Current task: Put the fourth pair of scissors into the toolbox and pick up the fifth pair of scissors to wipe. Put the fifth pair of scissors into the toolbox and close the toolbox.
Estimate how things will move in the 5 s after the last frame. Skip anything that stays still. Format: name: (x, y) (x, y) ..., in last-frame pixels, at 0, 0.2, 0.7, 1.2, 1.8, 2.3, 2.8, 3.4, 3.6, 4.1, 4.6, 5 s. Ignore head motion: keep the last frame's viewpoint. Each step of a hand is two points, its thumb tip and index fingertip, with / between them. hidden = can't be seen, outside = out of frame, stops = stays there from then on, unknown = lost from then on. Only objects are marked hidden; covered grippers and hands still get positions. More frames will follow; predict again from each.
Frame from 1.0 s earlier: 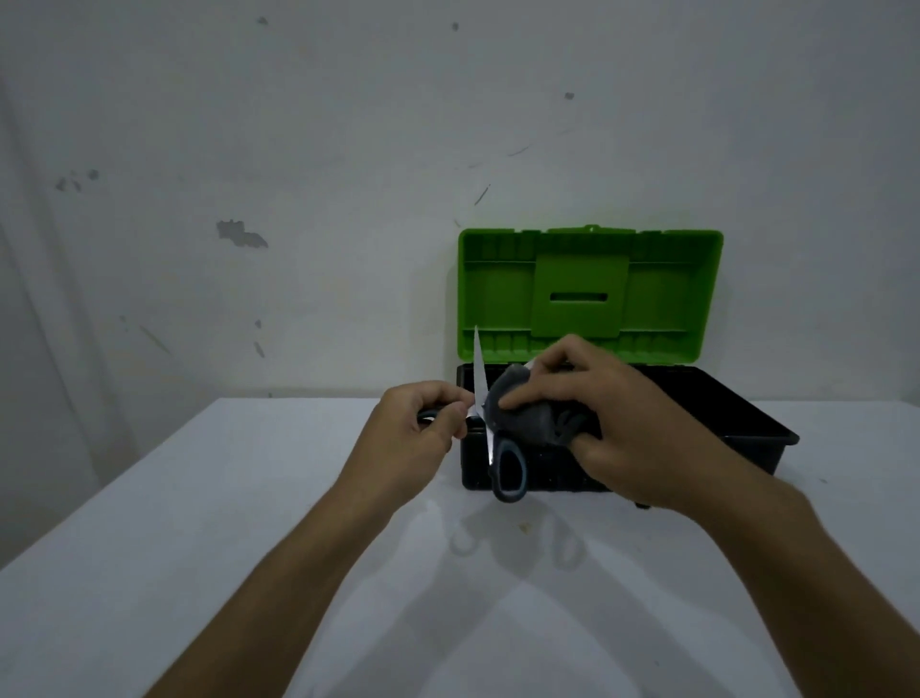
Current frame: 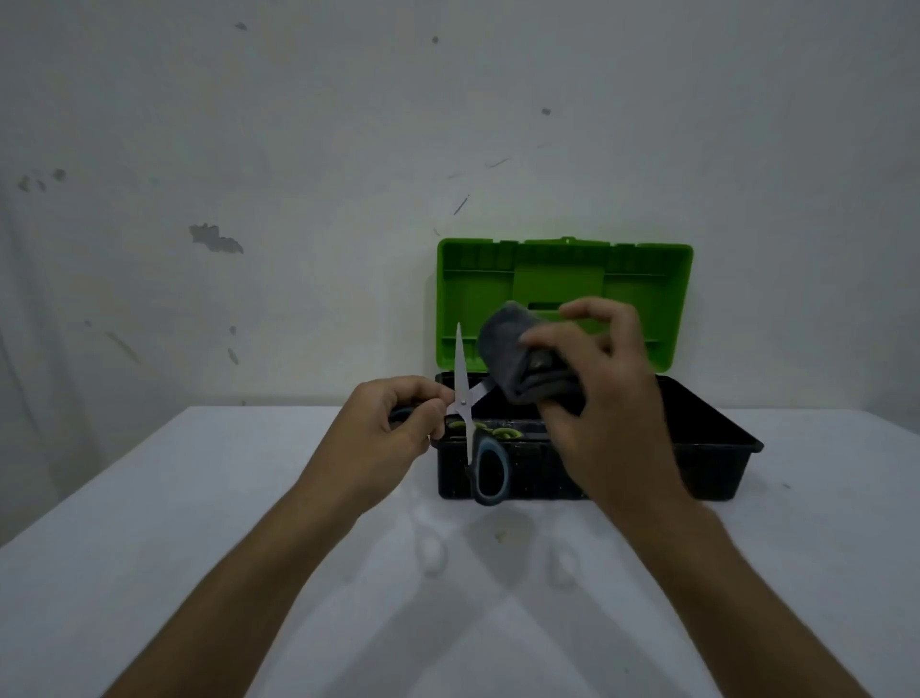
scissors with blue-black handles: (464, 413) (450, 413) (466, 406) (464, 410) (488, 410) (485, 436) (474, 438) (318, 477) (223, 460) (332, 386) (563, 369) (599, 427)
dark gray cloth: (526, 360) (488, 375) (560, 323) (606, 313) (525, 343) (515, 380) (501, 384) (464, 379) (372, 488) (283, 552) stops
left hand: (434, 398)/(454, 401) (420, 395)/(439, 398) (444, 394)/(464, 397) (445, 405)/(459, 409) (518, 436)/(494, 426) (496, 463)/(497, 451) (469, 466)/(491, 462) (328, 506)/(354, 496) (248, 487)/(271, 472) (354, 391)/(374, 398) (486, 339)/(491, 354) (541, 338)/(530, 357)
right hand: (545, 392)/(534, 336) (505, 431)/(472, 368) (580, 365)/(553, 304) (606, 346)/(601, 282) (531, 385)/(526, 323) (547, 409)/(506, 375) (531, 419)/(494, 389) (472, 416)/(456, 367) (352, 468)/(354, 427) (380, 430)/(379, 448) (597, 374)/(598, 387) (621, 428)/(617, 433)

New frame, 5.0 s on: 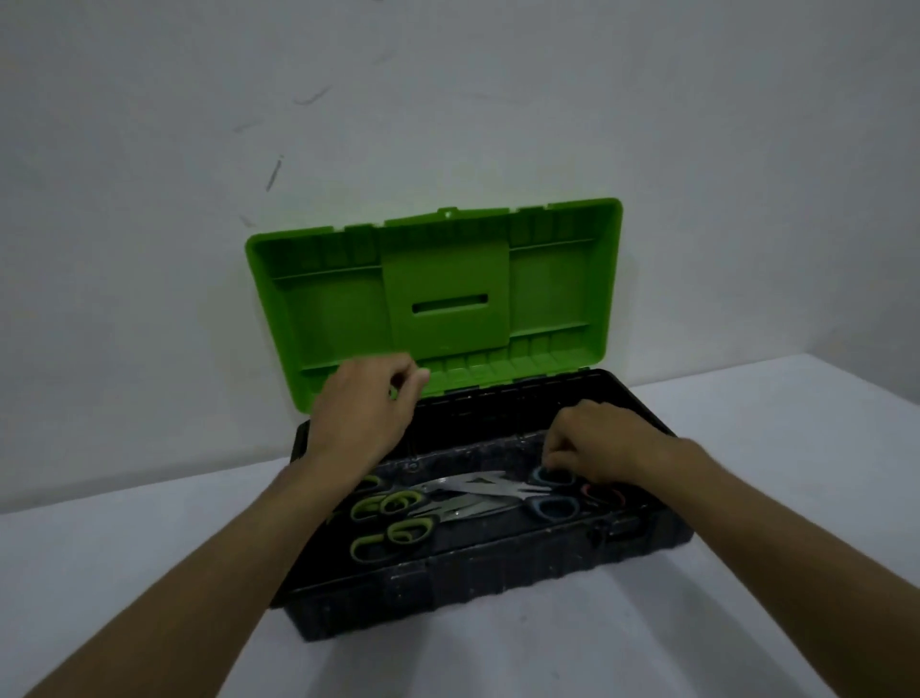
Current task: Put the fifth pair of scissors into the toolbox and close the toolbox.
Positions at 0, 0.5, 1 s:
green toolbox lid: (446, 304) (446, 301) (480, 381)
left hand: (427, 367)/(416, 396) (430, 230)/(421, 244) (461, 363)/(447, 398)
right hand: (551, 461)/(546, 466) (496, 288)/(503, 197) (558, 480)/(566, 381)

